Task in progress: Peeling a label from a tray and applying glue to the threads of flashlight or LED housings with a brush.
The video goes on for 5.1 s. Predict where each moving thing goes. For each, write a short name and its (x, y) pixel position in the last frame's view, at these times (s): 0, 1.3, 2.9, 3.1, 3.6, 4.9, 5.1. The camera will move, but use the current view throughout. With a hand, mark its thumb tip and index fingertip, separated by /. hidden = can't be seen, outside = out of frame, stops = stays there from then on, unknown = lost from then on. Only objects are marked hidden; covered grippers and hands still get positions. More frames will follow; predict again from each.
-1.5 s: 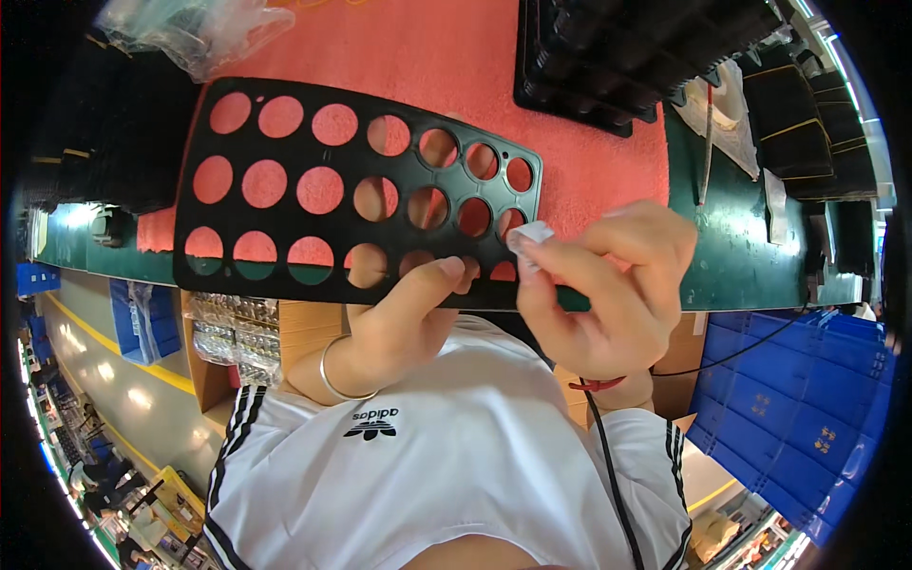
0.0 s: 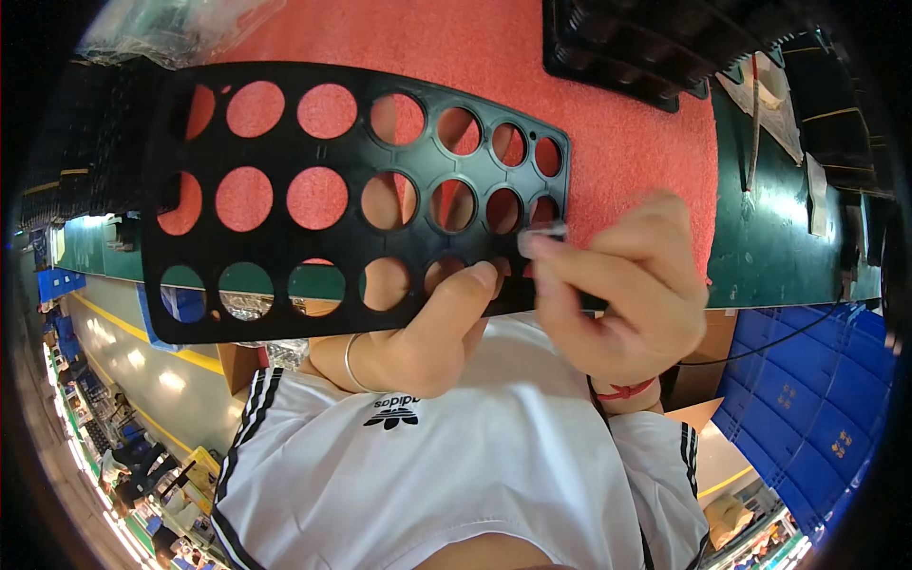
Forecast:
black perforated tray: (382, 199) (395, 195) (381, 184) (383, 188) (378, 203) (383, 200) (346, 201)
small white label: (542, 235) (522, 242) (591, 212) (517, 229) (513, 241) (827, 252) hidden
left hand: (492, 276)/(487, 270) (495, 296)/(486, 304) (451, 284)/(433, 200) (455, 281)/(442, 199) (457, 293)/(421, 207) (470, 280)/(421, 203) (384, 302)/(375, 237)
right hand: (561, 264)/(553, 249) (550, 277)/(529, 252) (598, 250)/(597, 223) (560, 266)/(539, 242) (567, 280)/(542, 247) (822, 260)/(837, 243) unknown

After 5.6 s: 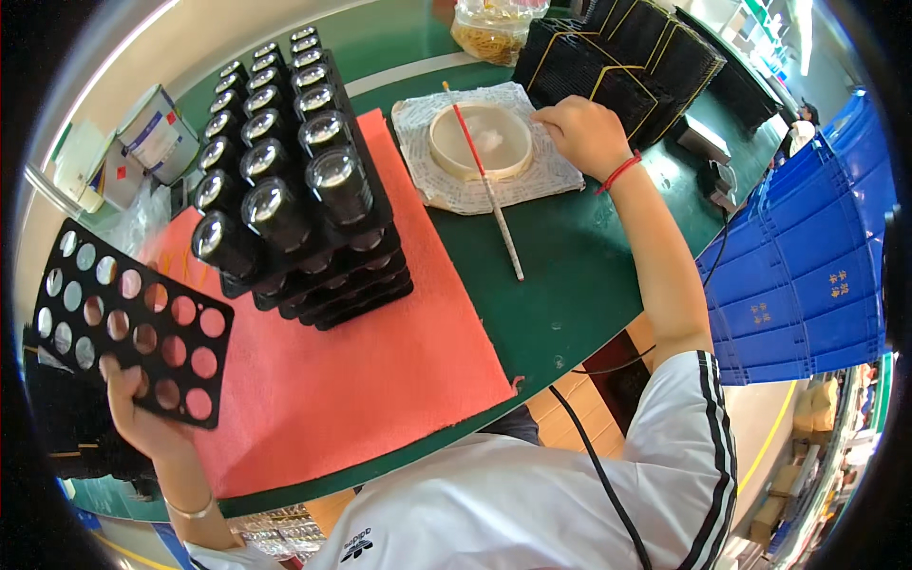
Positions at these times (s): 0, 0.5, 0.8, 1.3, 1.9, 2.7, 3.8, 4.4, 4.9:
black perforated tray: (121, 325) (194, 311) (193, 312) (194, 311) (195, 313) (194, 313) (196, 311) (196, 311) (181, 311)
left hand: (132, 370)/(113, 319) (180, 334)/(184, 294) (181, 333)/(183, 294) (182, 335)/(182, 296) (183, 334)/(181, 292) (184, 332)/(187, 292) (183, 337)/(187, 291) (181, 330)/(192, 292) (194, 327)/(196, 294)
right hand: (553, 121)/(541, 118) (548, 132)/(537, 129) (557, 143)/(537, 134) (570, 138)/(549, 127) (560, 130)/(541, 113) (557, 131)/(540, 120) (544, 122)/(534, 117) (547, 122)/(539, 118) (557, 121)/(548, 117)

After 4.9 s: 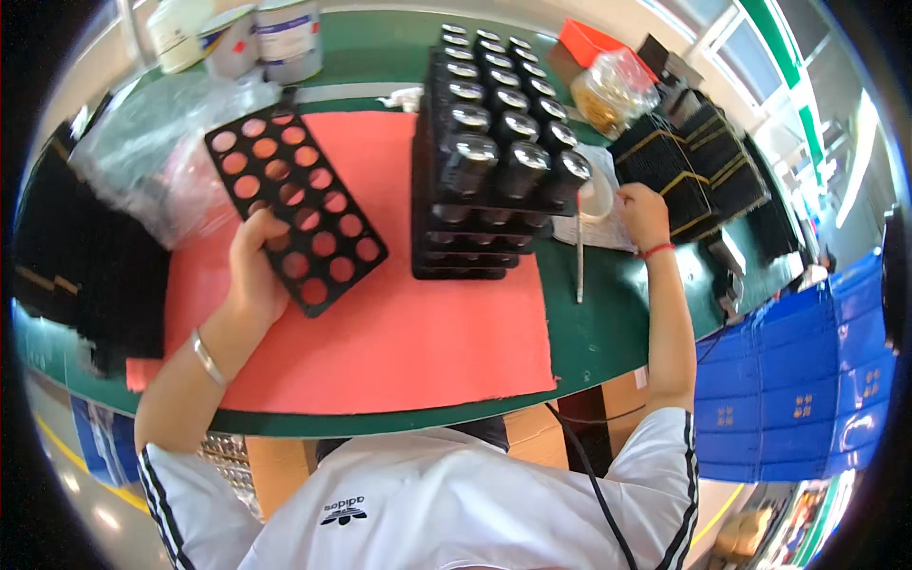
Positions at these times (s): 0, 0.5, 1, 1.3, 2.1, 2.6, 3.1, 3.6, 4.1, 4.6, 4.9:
black perforated tray: (291, 197) (317, 319) (417, 366) (402, 363) (367, 56) (392, 61) (376, 83) stops
black perforated tray: hidden hidden hidden hidden hidden hidden hidden hidden (113, 298) hidden (286, 228)
left hand: (278, 221)/(292, 193) (325, 338)/(328, 275) (393, 353)/(427, 346) (404, 395)/(410, 345) (389, 91)/(354, 46) (399, 88)/(392, 53) (377, 56)/(371, 44) (104, 178)/(79, 184) (120, 283)/(98, 303) unknown
right hand: (629, 196)/(622, 190) (556, 355)/(553, 337) (435, 474)/(537, 493) (437, 504)/(516, 505) (690, 232)/(755, 219) (632, 244)/(692, 199) (642, 221)/(684, 184) (664, 208)/(694, 183) (657, 216)/(696, 187) (651, 217)/(692, 188) (654, 204)/(692, 178)

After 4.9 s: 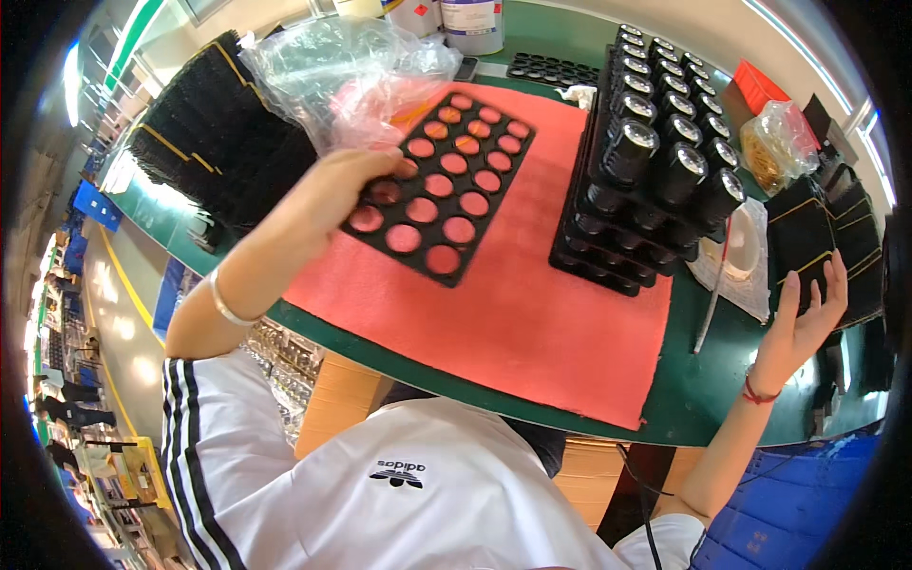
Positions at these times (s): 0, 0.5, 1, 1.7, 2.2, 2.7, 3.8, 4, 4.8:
black perforated tray: (445, 177) (488, 196) (492, 197) (486, 172) (495, 156) stops
red-handled brush: (720, 274) (720, 274) (720, 274) (720, 274) (758, 243) (797, 237) (791, 219) (789, 219) (779, 343)
black LED housing: (628, 150) (628, 150) (628, 150) (628, 150) (628, 150) (630, 149) (520, 270) (520, 260) (544, 242)
yellow rubber bands: (416, 111) (416, 111) (458, 118) (414, 119) stops
left hand: (393, 156)/(404, 173) (449, 176)/(418, 194) (434, 129)/(430, 124) (508, 268)/(525, 175) (536, 186)/(541, 114) (606, 174)/(590, 132) (506, 289)/(519, 263) (508, 282)/(520, 254) (530, 256)/(542, 237)
right hand: (796, 274)/(836, 257) (789, 269)/(805, 246) (794, 269)/(802, 253) (726, 288)/(748, 292) (739, 278)/(749, 271) (779, 280)/(787, 256) (821, 226)/(809, 229) (819, 222)/(806, 228) unknown

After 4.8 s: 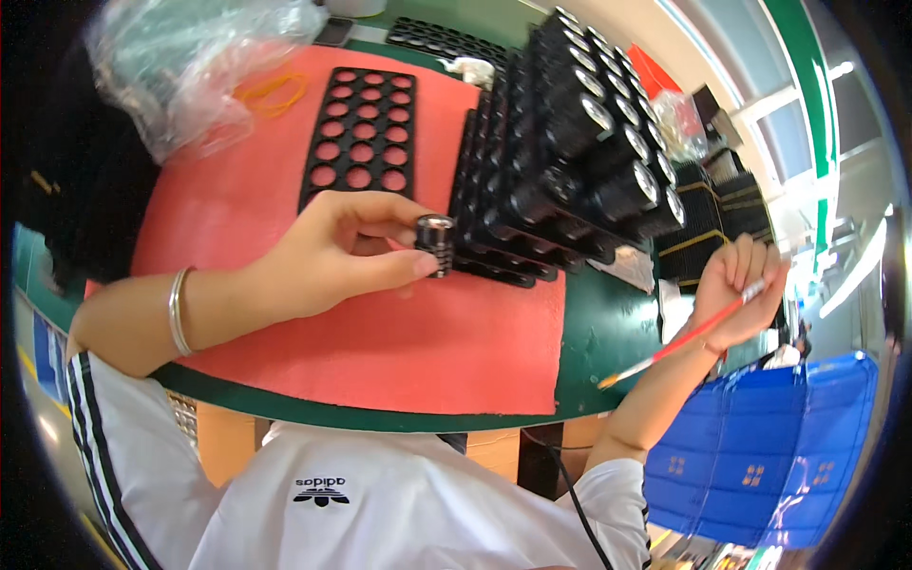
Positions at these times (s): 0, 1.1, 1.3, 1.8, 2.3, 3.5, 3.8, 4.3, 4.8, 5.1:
red-handled brush: (695, 332) (586, 274) (586, 273) (589, 278) (593, 281) (592, 271) (588, 267) (594, 272) stops
left hand: (426, 267)/(433, 239) (432, 277)/(406, 246) (428, 279)/(405, 247) (422, 281)/(422, 251) (411, 285)/(430, 256) (424, 268)/(408, 241) (419, 261)/(412, 235) (413, 265)/(423, 232) (407, 268)/(430, 235) (408, 267)/(434, 240)
right hand: (792, 262)/(769, 285) (749, 334)/(716, 322) (748, 331)/(717, 319) (745, 328)/(714, 321) (747, 324)/(715, 321) (727, 334)/(714, 316) stops

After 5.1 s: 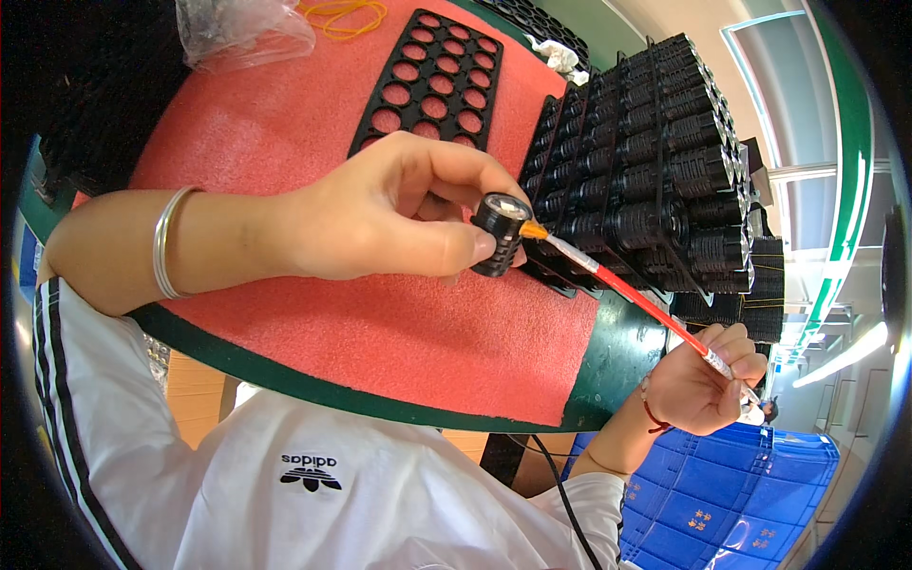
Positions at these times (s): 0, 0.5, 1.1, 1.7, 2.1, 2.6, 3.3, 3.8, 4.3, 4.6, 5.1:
red-handled brush: (646, 304) (654, 302) (738, 387) (720, 314) (721, 308) (733, 293) (732, 283) (757, 357) (739, 331) (740, 320) (782, 279)
black LED housing: (499, 232) (499, 234) (496, 180) (482, 32) (484, 36) (497, 39) stops
black LED housing: hidden hidden (676, 150) (676, 150) (676, 150) (672, 137) (706, 339) (714, 267) (704, 272) (707, 282) outside
left hand: (493, 258)/(513, 230) (496, 258)/(522, 232) (482, 219)/(509, 168) (477, 43)/(474, 18) (479, 46)/(476, 18) (651, 138)/(648, 91) (730, 356)/(737, 199) (710, 315)/(710, 249) (696, 330)/(695, 255) (717, 341)/(711, 251) outside
right hand: (740, 391)/(736, 372) (746, 383)/(739, 368) (794, 331)/(781, 342) (763, 292)/(751, 297) (762, 294)/(750, 297) (780, 339)/(763, 315) (775, 320)/(757, 309) (797, 414)/(793, 400) (793, 410)/(787, 392) (794, 405)/(787, 391) (769, 322)/(764, 318)

